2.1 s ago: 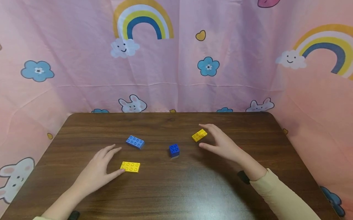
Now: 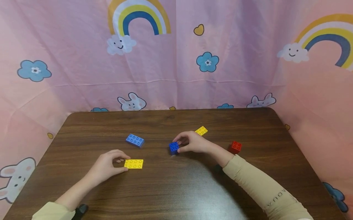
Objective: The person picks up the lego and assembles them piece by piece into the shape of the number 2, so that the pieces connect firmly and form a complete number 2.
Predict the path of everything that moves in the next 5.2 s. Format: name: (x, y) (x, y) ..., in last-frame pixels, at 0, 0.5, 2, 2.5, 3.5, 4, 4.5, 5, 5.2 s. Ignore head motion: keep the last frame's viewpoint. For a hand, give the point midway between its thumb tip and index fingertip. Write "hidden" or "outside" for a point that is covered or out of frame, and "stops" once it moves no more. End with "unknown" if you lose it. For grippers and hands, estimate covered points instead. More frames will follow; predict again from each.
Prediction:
yellow flat lego plate: (133, 164) (140, 163) (166, 155) (174, 153) (179, 154) stops
dark blue square lego brick: (174, 148) (178, 142) (179, 139) (178, 141) (175, 148) stops
left hand: (124, 164) (130, 163) (156, 156) (165, 153) (169, 153) stops
right hand: (170, 147) (174, 141) (175, 138) (175, 140) (172, 147) (171, 148) stops

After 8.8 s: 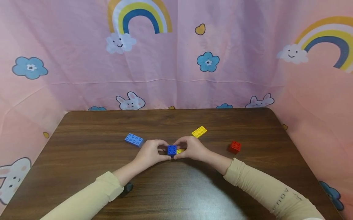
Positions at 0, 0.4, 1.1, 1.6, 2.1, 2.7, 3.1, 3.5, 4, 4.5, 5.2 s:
light blue long lego brick: (134, 140) (134, 140) (134, 140) (134, 140) (134, 140) (134, 140) (134, 140) (134, 140) (137, 140) (139, 140) (144, 137)
left hand: (165, 153) (163, 152) (146, 138) (131, 130) (125, 130) (125, 136) (127, 138) (126, 137) (128, 139) (130, 139) (135, 136)

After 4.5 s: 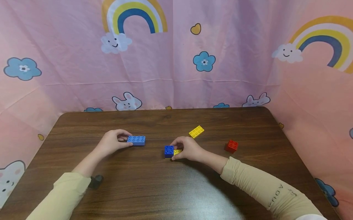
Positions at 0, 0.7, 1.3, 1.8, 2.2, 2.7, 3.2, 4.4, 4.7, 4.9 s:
light blue long lego brick: (136, 141) (141, 137) (153, 140) (162, 143) (169, 146) (173, 148) stops
left hand: (127, 140) (132, 137) (142, 140) (151, 143) (158, 146) (162, 147) stops
right hand: (166, 153) (166, 154) (166, 154) (166, 153) (165, 153) (165, 153) (166, 153) (169, 147) stops

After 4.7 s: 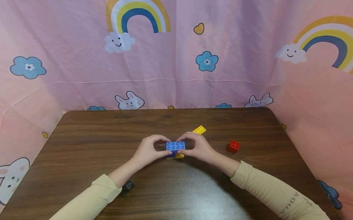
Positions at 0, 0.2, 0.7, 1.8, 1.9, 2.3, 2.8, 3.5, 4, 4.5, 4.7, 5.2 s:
right hand: (171, 147) (171, 147) (171, 148) (169, 148) (169, 148) (169, 148) (170, 148) (182, 142) (197, 134) (212, 130) (217, 130) (223, 133)

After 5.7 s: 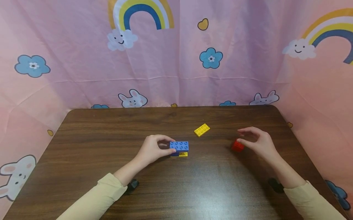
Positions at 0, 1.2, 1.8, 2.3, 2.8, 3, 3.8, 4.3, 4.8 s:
red square lego brick: (238, 145) (238, 145) (239, 145) (239, 144) (238, 144) (238, 143) (226, 140) (220, 139) (215, 140)
right hand: (232, 136) (234, 143) (233, 145) (233, 146) (233, 145) (232, 143) (221, 140) (215, 139) (209, 139)

